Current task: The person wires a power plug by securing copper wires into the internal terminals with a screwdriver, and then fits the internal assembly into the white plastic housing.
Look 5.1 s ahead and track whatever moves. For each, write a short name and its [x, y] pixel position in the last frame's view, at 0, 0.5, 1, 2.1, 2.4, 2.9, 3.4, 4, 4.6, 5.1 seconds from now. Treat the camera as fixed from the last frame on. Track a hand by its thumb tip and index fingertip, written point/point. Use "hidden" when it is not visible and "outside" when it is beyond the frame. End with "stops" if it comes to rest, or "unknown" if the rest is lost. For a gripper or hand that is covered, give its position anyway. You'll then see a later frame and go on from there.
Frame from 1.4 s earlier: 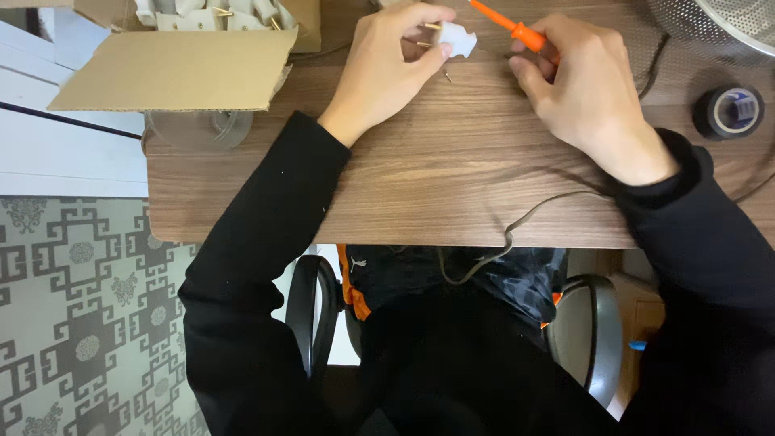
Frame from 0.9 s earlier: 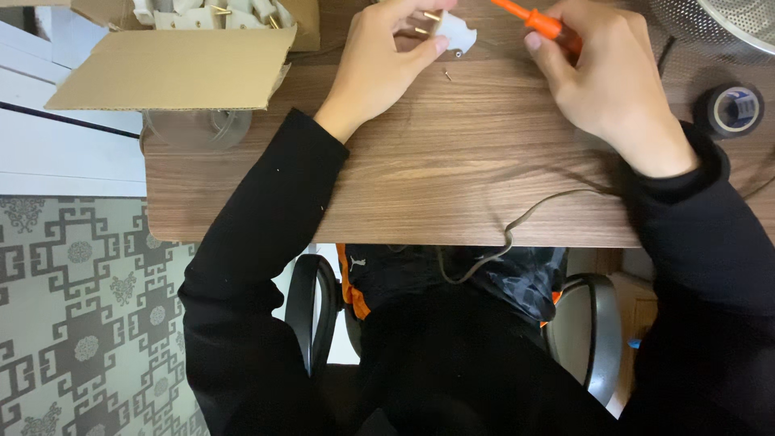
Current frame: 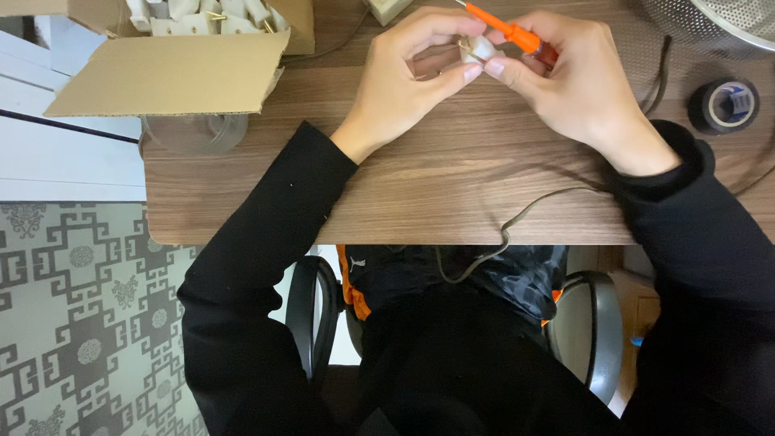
orange screwdriver: [512, 31] [509, 35] [526, 18] [519, 35] [516, 40] [508, 42] [495, 53] [542, 16] [531, 29] [532, 25]
white plug housing half: [471, 52] [472, 57] [475, 55] [473, 45] [419, 26] [421, 42] hidden hidden hidden hidden
white plug housing half: [483, 47] [483, 43] [494, 30] [515, 33] stops
left hand: [479, 69]/[483, 27] [478, 67]/[477, 30] [480, 68]/[477, 20] [473, 60]/[469, 16] [428, 37]/[429, 34] [426, 50]/[437, 18] [473, 56]/[475, 38] [453, 36]/[457, 16] [446, 29]/[455, 18] [446, 28]/[454, 14]
right hand: [485, 62]/[490, 47] [491, 56]/[495, 59] [510, 29]/[523, 57] [507, 55]/[531, 74] [509, 54]/[527, 74] [501, 55]/[519, 71] [482, 72]/[501, 80] [549, 23]/[566, 34] [541, 25]/[554, 34] [543, 32]/[590, 50]

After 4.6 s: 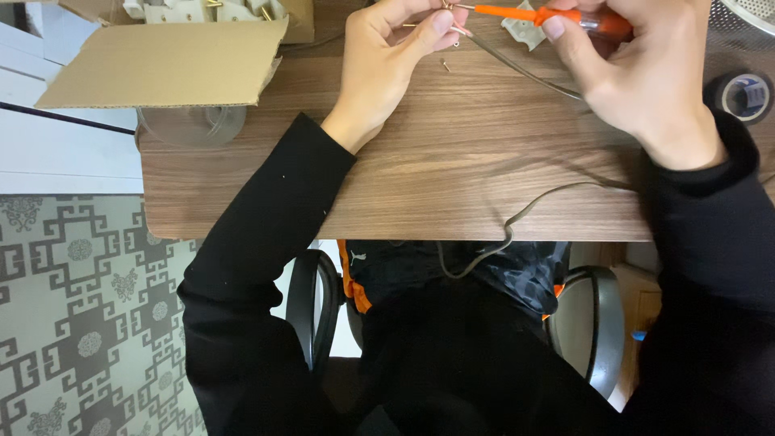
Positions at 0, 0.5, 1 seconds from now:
right hand: [550, 13]/[563, 22] [552, 20]/[601, 40] [559, 9]/[578, 22]

